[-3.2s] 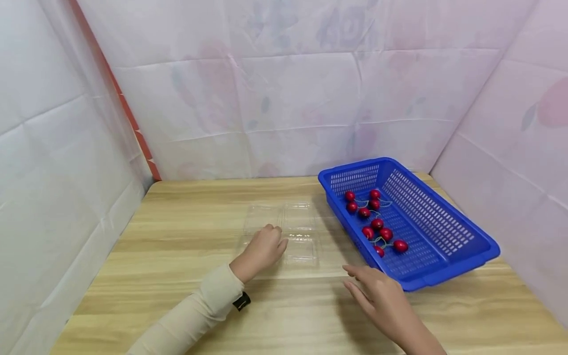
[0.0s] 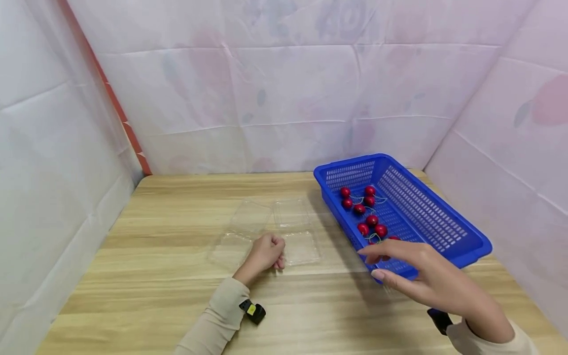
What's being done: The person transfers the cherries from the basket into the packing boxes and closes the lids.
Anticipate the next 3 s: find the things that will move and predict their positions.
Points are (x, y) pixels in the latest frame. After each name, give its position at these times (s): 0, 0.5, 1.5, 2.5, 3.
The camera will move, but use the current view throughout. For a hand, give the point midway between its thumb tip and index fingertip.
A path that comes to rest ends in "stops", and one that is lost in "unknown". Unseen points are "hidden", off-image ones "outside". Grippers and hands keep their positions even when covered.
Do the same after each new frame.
right hand: (380, 269) (387, 236) (383, 178) (384, 185) (381, 190)

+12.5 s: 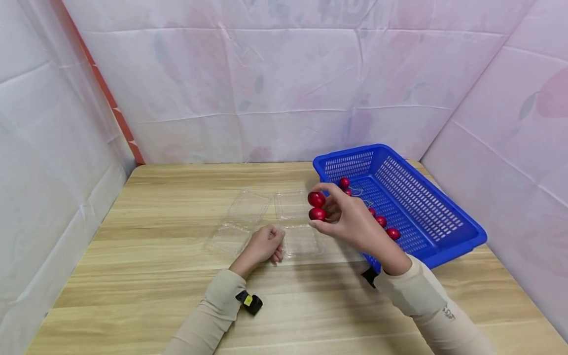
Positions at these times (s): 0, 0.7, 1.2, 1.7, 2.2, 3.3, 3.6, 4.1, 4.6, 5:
pair of red cherries: (317, 206) (308, 228) (304, 235) (297, 235) (293, 237) stops
right hand: (321, 209) (311, 231) (308, 238) (302, 237) (296, 239) (299, 241) (300, 242) (305, 243) stops

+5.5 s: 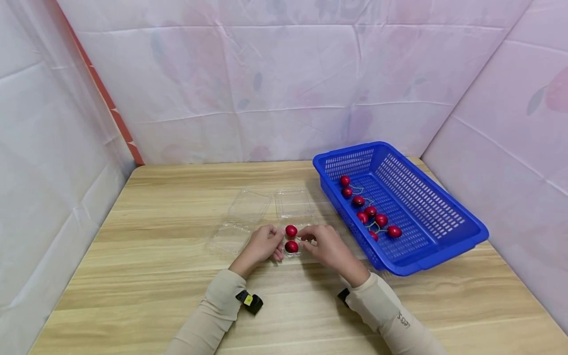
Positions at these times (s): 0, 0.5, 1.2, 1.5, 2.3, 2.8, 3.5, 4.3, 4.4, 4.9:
right hand: (306, 243) (308, 243) (302, 243) (303, 239) (332, 217) (348, 208) (363, 196) (377, 178) (377, 177) (377, 171)

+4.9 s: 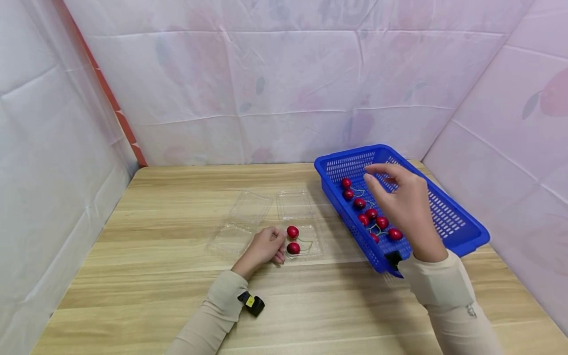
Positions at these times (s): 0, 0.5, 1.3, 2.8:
right hand: (377, 173) (380, 171) (371, 175) (362, 189)

